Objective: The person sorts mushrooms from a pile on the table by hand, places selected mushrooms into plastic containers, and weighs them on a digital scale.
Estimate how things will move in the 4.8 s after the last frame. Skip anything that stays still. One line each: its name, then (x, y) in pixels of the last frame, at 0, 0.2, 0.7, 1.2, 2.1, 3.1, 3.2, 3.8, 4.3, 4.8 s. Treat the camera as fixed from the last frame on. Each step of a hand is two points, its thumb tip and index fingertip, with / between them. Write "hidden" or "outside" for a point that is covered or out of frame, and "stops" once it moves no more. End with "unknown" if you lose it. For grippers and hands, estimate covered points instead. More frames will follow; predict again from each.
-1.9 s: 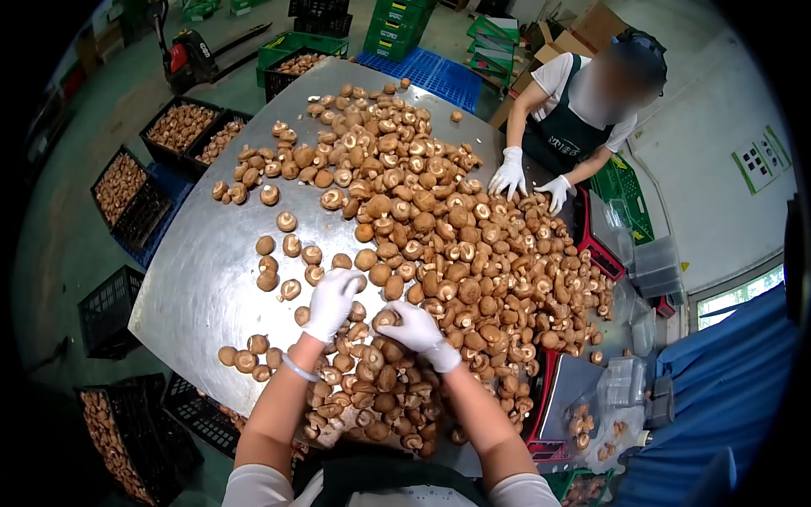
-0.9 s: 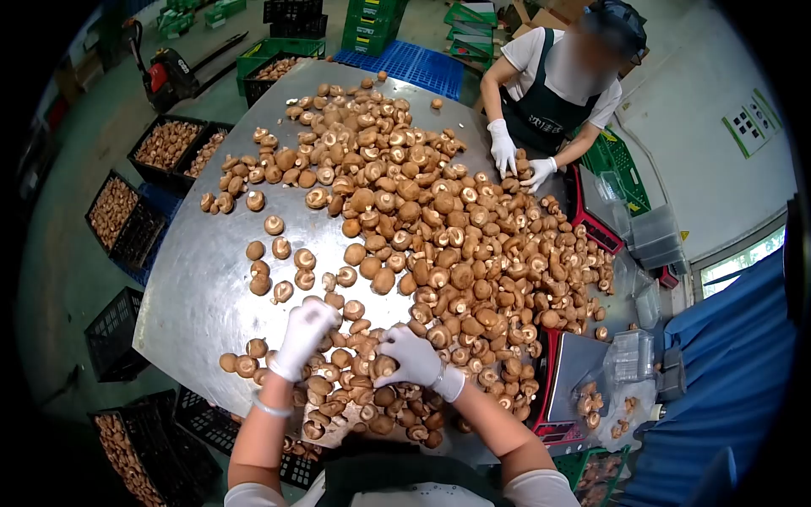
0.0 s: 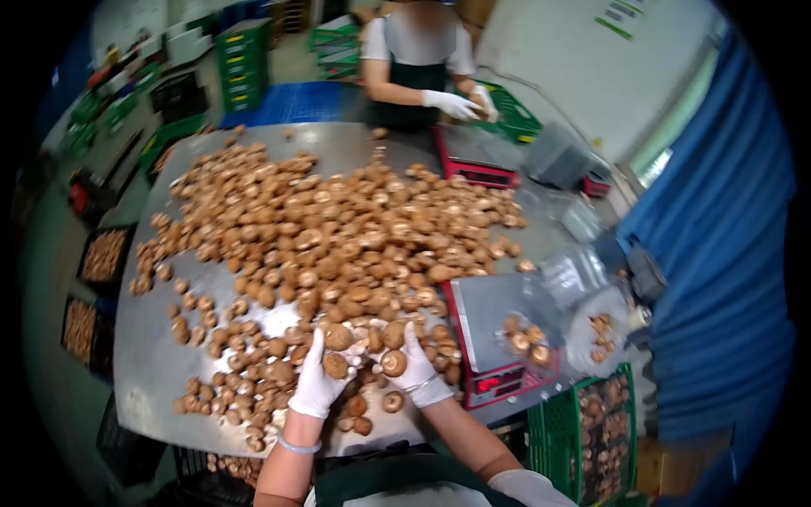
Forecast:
handful of brown mushrooms: (393, 349) (487, 353) (544, 331) hidden hidden hidden hidden hidden hidden hidden
handful of brown mushrooms: (336, 351) (431, 333) (537, 327) hidden hidden hidden hidden hidden hidden hidden
handful of brown mushrooms: hidden hidden hidden hidden hidden hidden (265, 294) (259, 364) (306, 365) (533, 343)
left hand: (314, 327)/(348, 331) (415, 310)/(440, 316) (533, 333)/(537, 307) (382, 393)/(368, 371) (202, 450)/(197, 438) (191, 342)/(212, 332) (191, 345)/(210, 335) (255, 378)/(239, 351) (223, 391)/(220, 380) (331, 380)/(331, 366)
right hand: (409, 322)/(370, 320) (501, 339)/(478, 331) (534, 348)/(554, 317) (479, 342)/(474, 327) (272, 344)/(276, 331) (264, 309)/(267, 284) (259, 306)/(264, 282) (246, 358)/(246, 353) (316, 361)/(303, 347) (512, 351)/(540, 319)

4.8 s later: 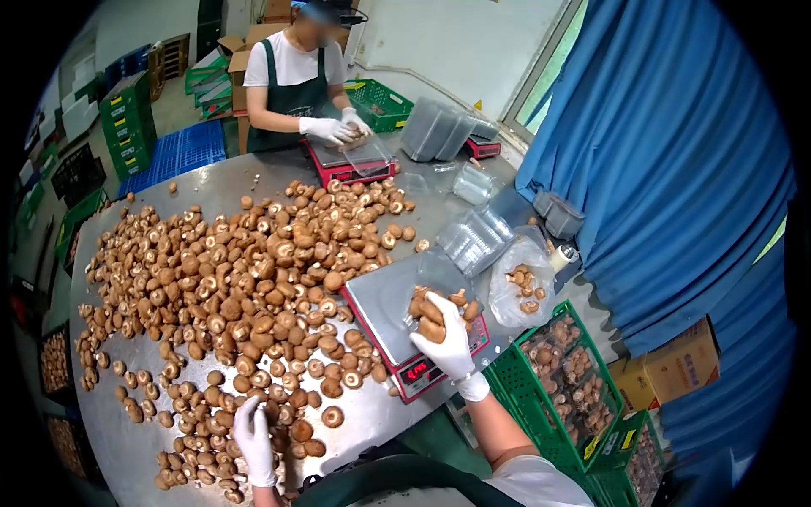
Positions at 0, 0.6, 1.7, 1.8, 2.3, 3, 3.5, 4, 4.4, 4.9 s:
clear plastic clamshell container: (444, 302) (444, 302) (444, 302) (444, 302) (444, 302) (423, 305) stops
handful of brown mushrooms: (432, 321) (468, 320) hidden hidden hidden hidden hidden hidden hidden hidden
large brown mushroom: hidden (428, 338) (424, 321) stops
brown mushroom: hidden hidden (216, 428) (196, 506) hidden hidden hidden hidden hidden hidden
brown mushroom: hidden hidden hidden hidden hidden hidden hidden hidden (297, 347) (318, 351)
left hand: (260, 413)/(256, 401) (446, 345)/(427, 319) (221, 435)/(204, 423) outside/(185, 499) (210, 452)/(197, 442) (384, 332)/(376, 320) (392, 341)/(393, 336) (315, 347)/(316, 331) (293, 349)/(280, 337) (298, 354)/(319, 342)
right hand: (414, 334)/(431, 295) (465, 330)/(463, 306) (493, 283)/(495, 269) (500, 285)/(502, 272) (467, 294)/(472, 273) (449, 252)/(445, 249) (498, 284)/(486, 277) (500, 308)/(489, 309) (497, 310)/(485, 310) (449, 323)/(439, 321)

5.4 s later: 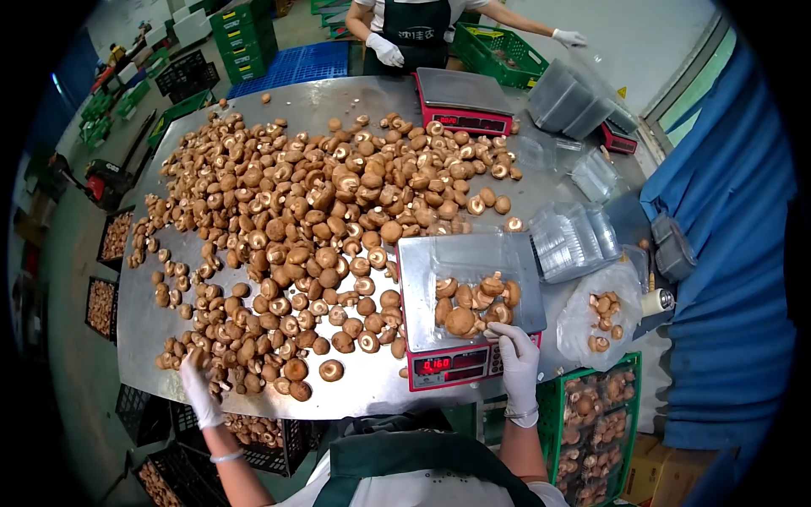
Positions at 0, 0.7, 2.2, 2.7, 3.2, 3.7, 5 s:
clear plastic clamshell container: (476, 302) (476, 302) (476, 302) (484, 298) (509, 296) hidden outside
left hand: (183, 359)/(194, 350) (332, 263)/(323, 237) (437, 300)/(430, 276) (415, 325)/(417, 312) (516, 358)/(518, 350) outside outside
right hand: (499, 336)/(493, 325) (535, 348)/(530, 334) (557, 342)/(553, 333) (554, 271)/(543, 254) (507, 324)/(500, 329) outside outside

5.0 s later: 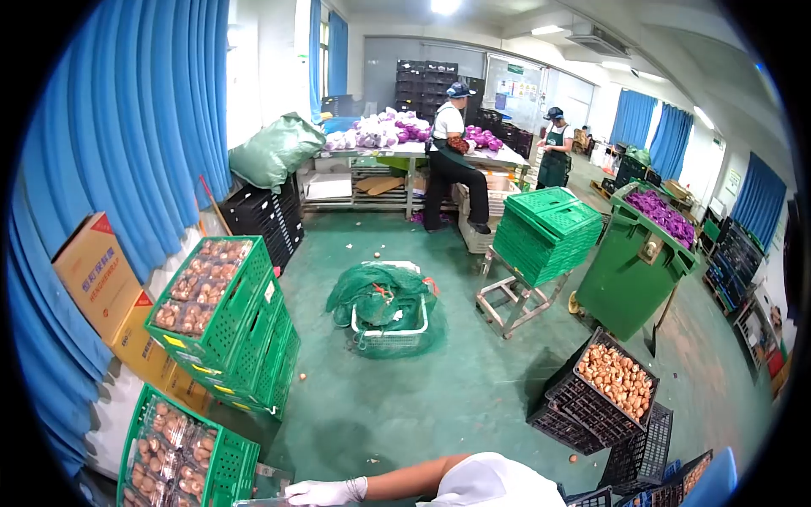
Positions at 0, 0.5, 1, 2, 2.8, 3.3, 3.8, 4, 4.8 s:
clear plastic clamshell container: (262, 503) (228, 466) (131, 485) hidden hidden hidden hidden hidden hidden
left hand: (261, 485)/(260, 473) outside outside outside outside outside outside outside outside
right hand: (295, 504)/outside (228, 424)/(231, 429) (138, 482)/(132, 476) unknown

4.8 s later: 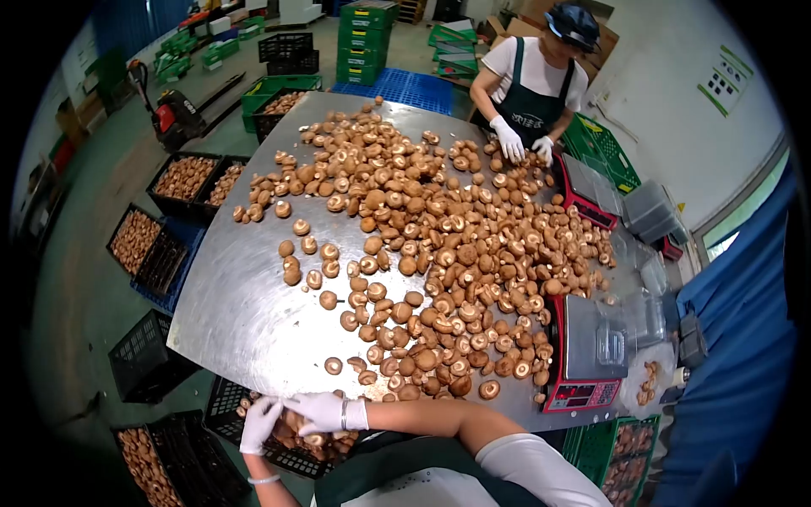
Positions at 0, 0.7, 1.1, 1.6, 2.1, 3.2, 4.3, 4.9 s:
left hand: (281, 406)/(282, 406) (289, 275)/(277, 261) (382, 250)/(381, 242) (373, 246)/(375, 238) (371, 250)/(374, 243) (370, 249)/(374, 244) (396, 261)/(384, 238) (438, 303)/(428, 289)
right hand: (302, 434)/(282, 400) (573, 246)/(564, 237) (539, 225)/(536, 216) (458, 289)/(467, 256) (566, 248)/(579, 254) (501, 266)/(500, 244) (503, 309)/(519, 268) (495, 323)/(495, 322)

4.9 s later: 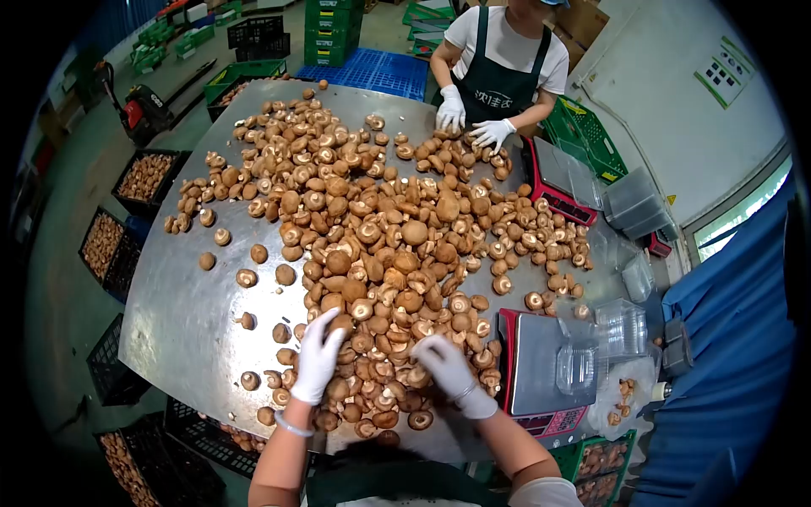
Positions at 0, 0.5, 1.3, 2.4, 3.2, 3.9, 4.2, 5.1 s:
brown mushroom: (340, 326) (303, 344) hidden hidden hidden hidden hidden hidden
pair of brown mushrooms: hidden (381, 318) (426, 364) (569, 382) stops
handful of brown mushrooms: hidden hidden hidden hidden hidden (307, 356) (346, 332) (435, 295)
left hand: (344, 331)/(336, 312) (278, 341)/(299, 329) (327, 420)/(310, 384) (312, 318)/(305, 295) (230, 384)/(259, 364) (299, 330)/(316, 337) (333, 321)/(353, 304) (247, 420)/(262, 408)
right hand: (416, 355)/(416, 353) (376, 320)/(376, 313) (415, 385)/(427, 353) (361, 309)/(353, 276) (308, 332)/(313, 309) (412, 240)/(419, 220) (400, 242)/(397, 239) (456, 278)/(433, 265)

